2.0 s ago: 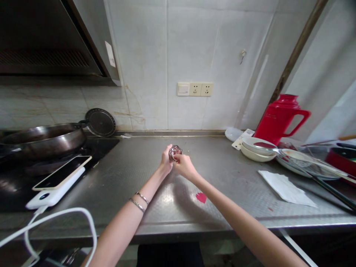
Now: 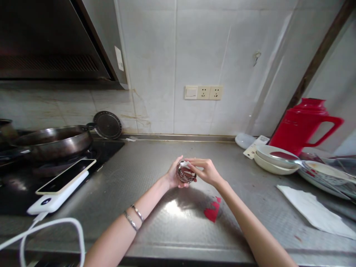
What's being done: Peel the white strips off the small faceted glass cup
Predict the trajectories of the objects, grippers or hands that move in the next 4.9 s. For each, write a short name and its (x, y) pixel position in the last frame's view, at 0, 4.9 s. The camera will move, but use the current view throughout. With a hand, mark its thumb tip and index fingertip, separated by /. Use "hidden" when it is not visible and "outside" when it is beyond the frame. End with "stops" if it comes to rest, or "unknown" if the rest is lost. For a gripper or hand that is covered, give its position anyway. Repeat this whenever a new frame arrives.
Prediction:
small folded white paper strip: (187, 162) (179, 177)
right hand: (190, 165)/(184, 167) (190, 190)/(179, 190)

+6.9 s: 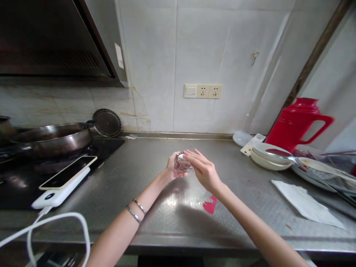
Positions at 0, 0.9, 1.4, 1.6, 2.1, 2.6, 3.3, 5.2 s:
small faceted glass cup: hidden (187, 172) (184, 163) (183, 163) (180, 160) (179, 158) (181, 163) (188, 161)
small folded white paper strip: (182, 156) (189, 163) (191, 160) (190, 161) (181, 166) (198, 156) (191, 161) hidden
right hand: (193, 165)/(182, 159) (197, 172)/(190, 172) (202, 169)/(189, 165) (198, 171)/(186, 164) (189, 176)/(177, 168) (203, 153)/(197, 152) (189, 161)/(194, 167) unknown

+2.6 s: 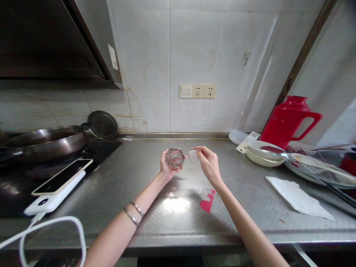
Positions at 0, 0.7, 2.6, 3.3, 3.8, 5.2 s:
small faceted glass cup: (175, 158) (177, 163) (184, 161) (182, 166) (180, 164) (180, 162)
small folded white paper strip: (194, 155) (187, 161) hidden (180, 156) (186, 156) (181, 161)
left hand: (168, 150)/(180, 150) (174, 151)/(185, 157) (192, 172)/(184, 156) (189, 175)/(184, 158) stops
right hand: (198, 153)/(192, 152) (185, 161)/(190, 166) unknown

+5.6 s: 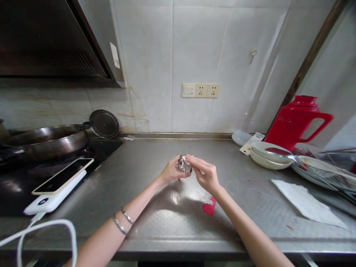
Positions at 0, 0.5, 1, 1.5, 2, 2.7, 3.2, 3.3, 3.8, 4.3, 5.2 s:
small folded white paper strip: (185, 159) (197, 152) (188, 156) (183, 158) (183, 160) (186, 159) (190, 155) (187, 156) (188, 156) (192, 154) (193, 157)
left hand: (192, 176)/(188, 160) (190, 175)/(186, 155) (190, 175)/(186, 154) (190, 174)/(185, 154) (188, 171)/(182, 160) (190, 174)/(185, 162) (189, 167)/(186, 160) (190, 169)/(188, 161) (188, 168)/(188, 161) (189, 165)/(187, 160) (188, 181)/(179, 148)
right hand: (194, 165)/(184, 160) (203, 158)/(198, 153) (195, 164)/(188, 157) (190, 171)/(181, 163) (192, 171)/(178, 165) (193, 168)/(182, 163) (196, 162)/(189, 157) (195, 162)/(188, 157) (195, 164)/(187, 158) (197, 161)/(191, 156) (185, 165)/(188, 153)

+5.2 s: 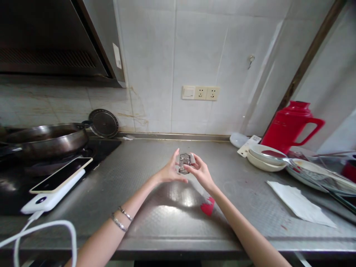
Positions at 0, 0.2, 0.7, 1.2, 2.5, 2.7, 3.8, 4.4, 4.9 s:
small folded white paper strip: (192, 158) (190, 160) (186, 152) hidden (185, 155) (181, 158) hidden (183, 155) (191, 152)
left hand: (188, 182)/(179, 148) (191, 179)/(180, 151) (185, 174)/(178, 153) unknown
right hand: (185, 166)/(188, 154) (186, 165)/(185, 156) (189, 151)/(185, 152) (182, 162)/(174, 159) (187, 157)/(182, 156) (187, 161)/(180, 158) (182, 169)/(173, 165) (188, 159)/(183, 155) (194, 155)/(189, 152)

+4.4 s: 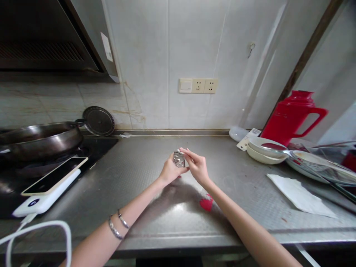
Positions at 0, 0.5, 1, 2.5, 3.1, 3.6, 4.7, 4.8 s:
small folded white paper strip: (180, 151) (188, 147) hidden hidden (178, 154) (184, 151) (182, 151) (186, 153)
left hand: (190, 168)/(183, 155) (191, 168)/(183, 157) (187, 166)/(184, 156) (185, 164)/(180, 156) (186, 162)/(180, 154) (190, 168)/(182, 156) (186, 174)/(178, 146) (186, 174)/(179, 148)
right hand: (185, 155)/(179, 151) (191, 150)/(186, 148) (182, 162)/(174, 157) (178, 167)/(170, 165) (183, 160)/(177, 157) (186, 151)/(183, 152) (183, 152)/(180, 155) (185, 150)/(180, 155)

